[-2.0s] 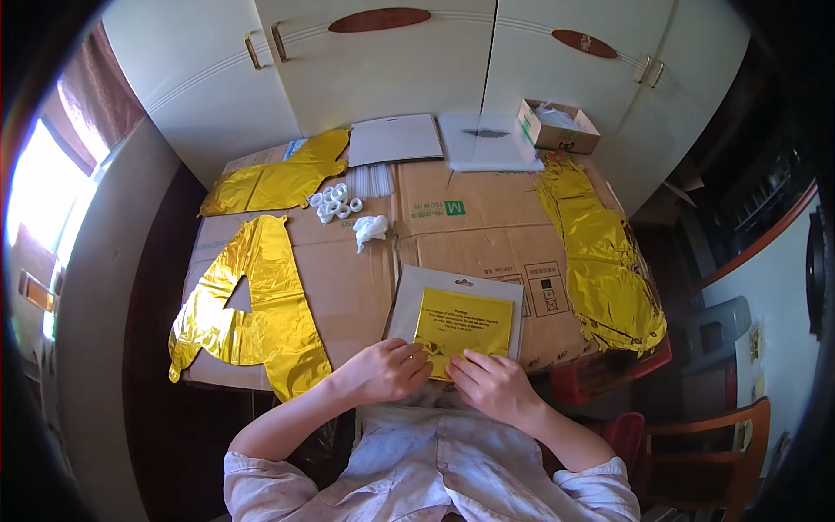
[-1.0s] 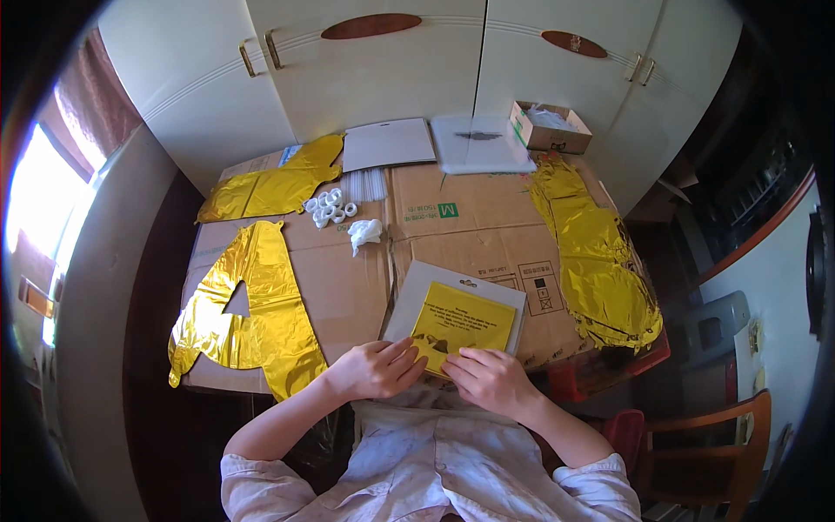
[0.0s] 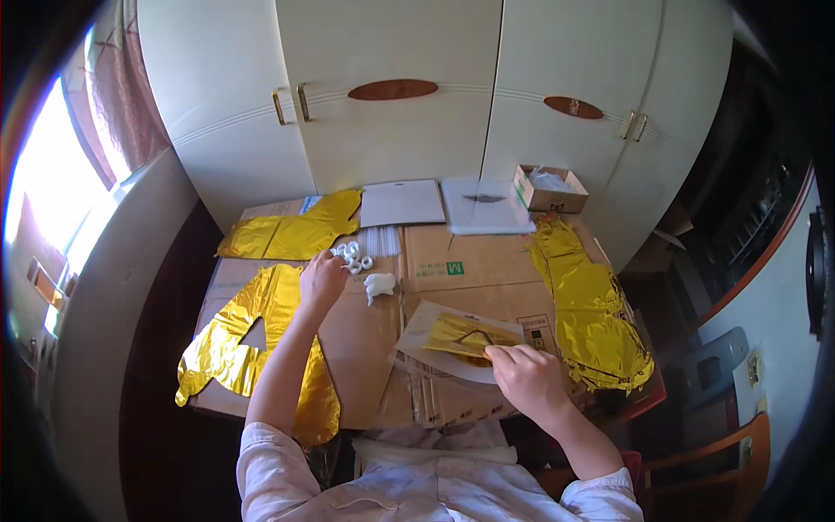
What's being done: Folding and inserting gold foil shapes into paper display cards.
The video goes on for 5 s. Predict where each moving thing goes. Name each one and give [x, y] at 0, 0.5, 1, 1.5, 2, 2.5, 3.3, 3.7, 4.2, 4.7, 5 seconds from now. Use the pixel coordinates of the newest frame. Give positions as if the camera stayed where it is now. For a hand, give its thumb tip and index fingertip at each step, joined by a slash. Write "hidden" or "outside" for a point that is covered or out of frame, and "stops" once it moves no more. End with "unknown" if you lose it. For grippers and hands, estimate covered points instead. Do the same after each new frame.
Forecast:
clear packet with display card and folded gold foil: [461, 339] [467, 336] [462, 337] [458, 343] [457, 362] stops
small white ribbon roll: hidden [374, 287] [455, 360] hidden hidden hidden hidden hidden hidden hidden hidden
thin translucent straw: hidden hidden hidden hidden hidden hidden hidden hidden [402, 408] [397, 400] [414, 382]
left hand: [346, 272]/[343, 268] [380, 290]/[379, 286] [453, 390]/[450, 373] [474, 420]/[455, 375] [446, 448]/[441, 422] [441, 397]/[431, 356] [366, 246]/[358, 243] [365, 247]/[358, 244] [385, 421]/[377, 419] [385, 419]/[381, 416] [408, 405]/[397, 405]
right hand: [499, 361]/[496, 354] [498, 357]/[497, 351] [489, 366]/[488, 360] [479, 383]/[475, 367] [471, 414]/[470, 393] [446, 383]/[454, 347] [453, 383]/[462, 349] [453, 383]/[461, 349] [452, 387]/[462, 349] [451, 415]/[455, 354] [451, 415]/[453, 356]

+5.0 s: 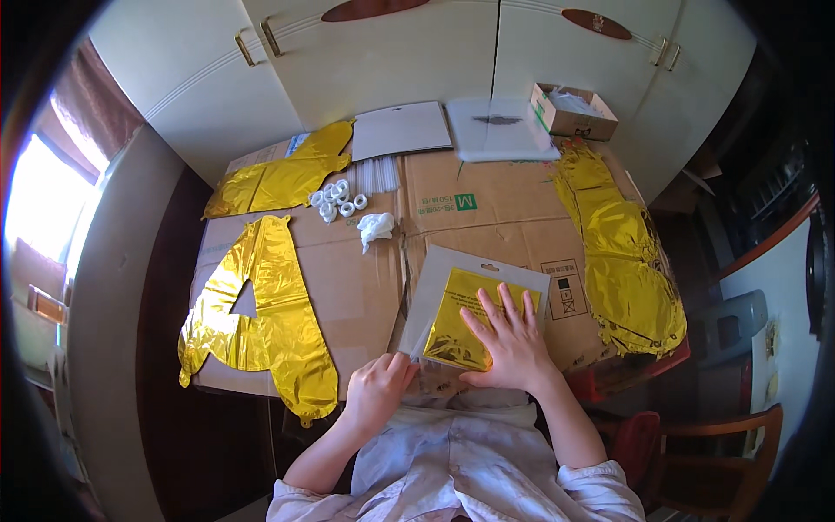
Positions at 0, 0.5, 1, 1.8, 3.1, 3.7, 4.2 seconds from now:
clear packet with display card and folded gold foil: [475, 312] [478, 313] [479, 314] [482, 312] [486, 313] [486, 313] [491, 327]
thin translucent straw: [420, 342] [425, 323] [440, 337] hidden [446, 344] [445, 345] [446, 351]
left hand: [414, 369]/[402, 369] [418, 361]/[417, 356] [430, 382]/[426, 358] [449, 378]/[437, 328] [423, 395]/[431, 375] [422, 396]/[431, 376] [426, 401]/[425, 387]
right hand: [464, 377]/[465, 309] [463, 378]/[464, 309] [493, 373]/[474, 312] [486, 376]/[481, 337] [438, 400]/[443, 394] [442, 401]/[443, 396] [647, 368]/[638, 365]

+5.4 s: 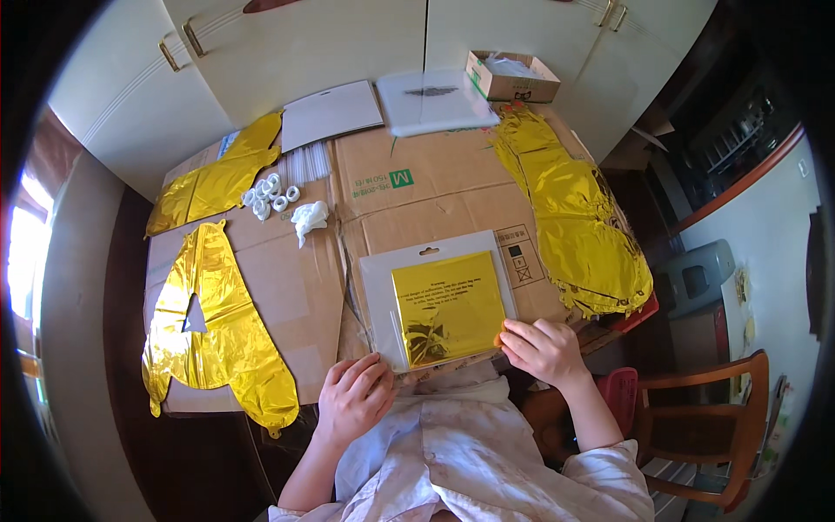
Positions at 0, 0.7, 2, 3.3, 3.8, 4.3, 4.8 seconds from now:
clear packet with display card and folded gold foil: [440, 303] [436, 303] [433, 308] [438, 313] [477, 390] [598, 335] [591, 337]
thin translucent straw: [397, 335] [395, 337] [389, 340] [392, 339] [426, 381] hidden hidden
left hand: [390, 390]/[390, 376] [391, 390]/[388, 380] [389, 373]/[383, 381] [434, 405]/[428, 368] [410, 415]/[425, 409] [431, 418]/[445, 411] [425, 426]/[435, 417]
right hand: [509, 342]/[509, 335] [505, 358]/[508, 337] [500, 338]/[513, 347] [518, 361]/[513, 341] [540, 378]/[534, 370] [641, 336]/[641, 334] [628, 347]/[624, 344]

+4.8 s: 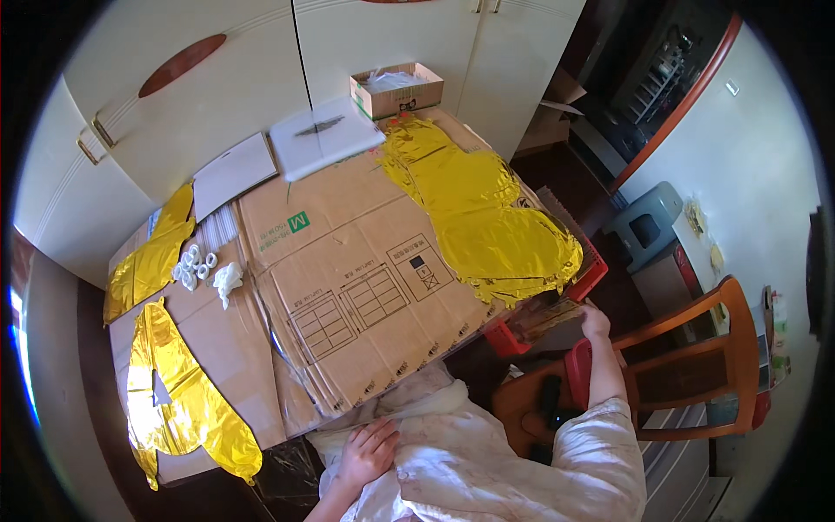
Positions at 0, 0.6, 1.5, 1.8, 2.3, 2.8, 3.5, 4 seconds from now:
left hand: [390, 446]/[396, 436] [395, 445]/[399, 434] [424, 435]/[419, 417] [331, 448]/[343, 448] [242, 466]/[246, 456] [208, 483]/[205, 483] [259, 454]/[251, 452] [216, 439]/[212, 442]
right hand: [586, 316]/[580, 314] [555, 322]/[553, 324] [442, 388]/[443, 411] [343, 450]/[332, 452] unknown

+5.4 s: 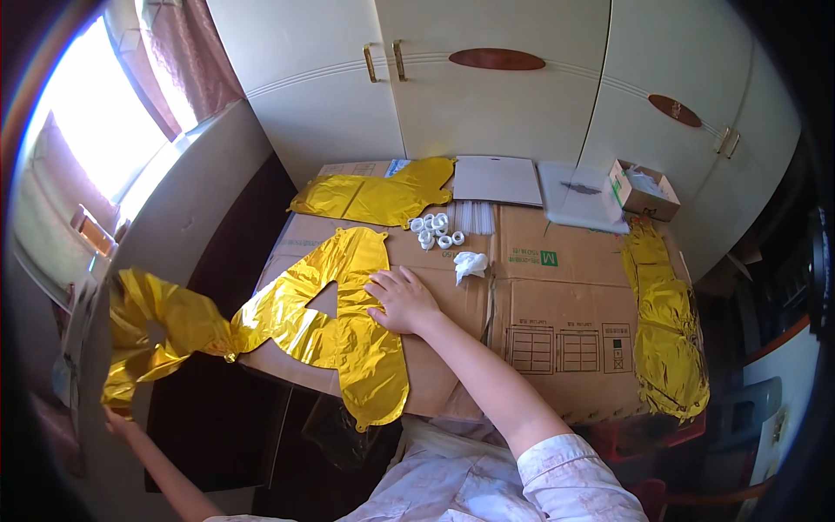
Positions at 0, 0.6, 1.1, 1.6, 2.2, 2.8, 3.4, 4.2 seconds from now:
gold foil letter A balloon: [154, 320] [92, 291] [382, 395] [529, 351] [527, 319] [518, 317] [521, 314] [525, 328]
crumpled white tissue: [471, 265] [471, 265] [471, 265] [471, 265] [461, 264] [452, 264] [461, 261] [463, 262]
right hand: [369, 312]/[368, 283] [370, 308]/[369, 282] [490, 278]/[444, 288] [569, 342]/[561, 327] [553, 302]/[561, 275] [521, 335]/[518, 298] [516, 330]/[511, 291] [514, 337]/[516, 289]

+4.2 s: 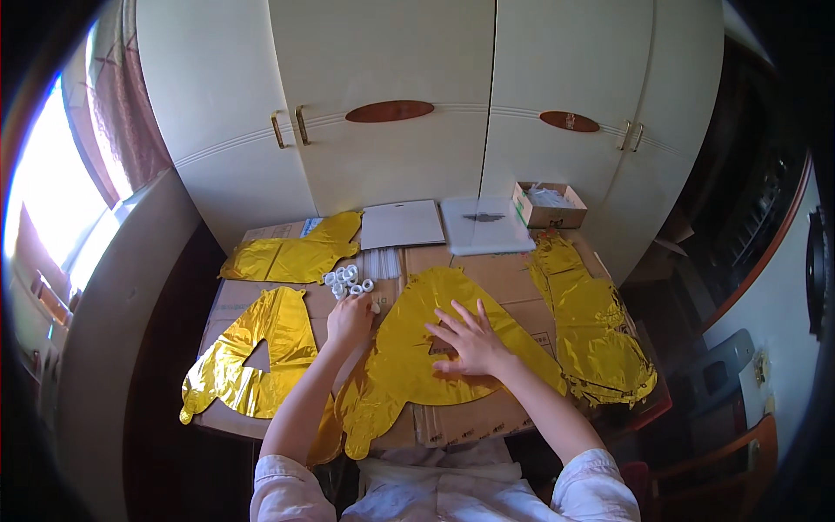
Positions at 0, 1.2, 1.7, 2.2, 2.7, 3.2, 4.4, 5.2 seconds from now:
gold foil letter A balloon: [424, 356] [455, 359] stops
gold foil balloon with rounded lobes: [590, 321] [590, 321] [590, 321] [590, 321] [591, 319] [587, 320] [679, 199] [498, 344]
right hand: [434, 367]/[428, 324] [566, 375]/[578, 351] [568, 373]/[579, 354] [567, 380]/[569, 366] [577, 366]/[576, 367] [590, 351]/[592, 354] [710, 188]/[716, 183] [479, 420]/[465, 412]

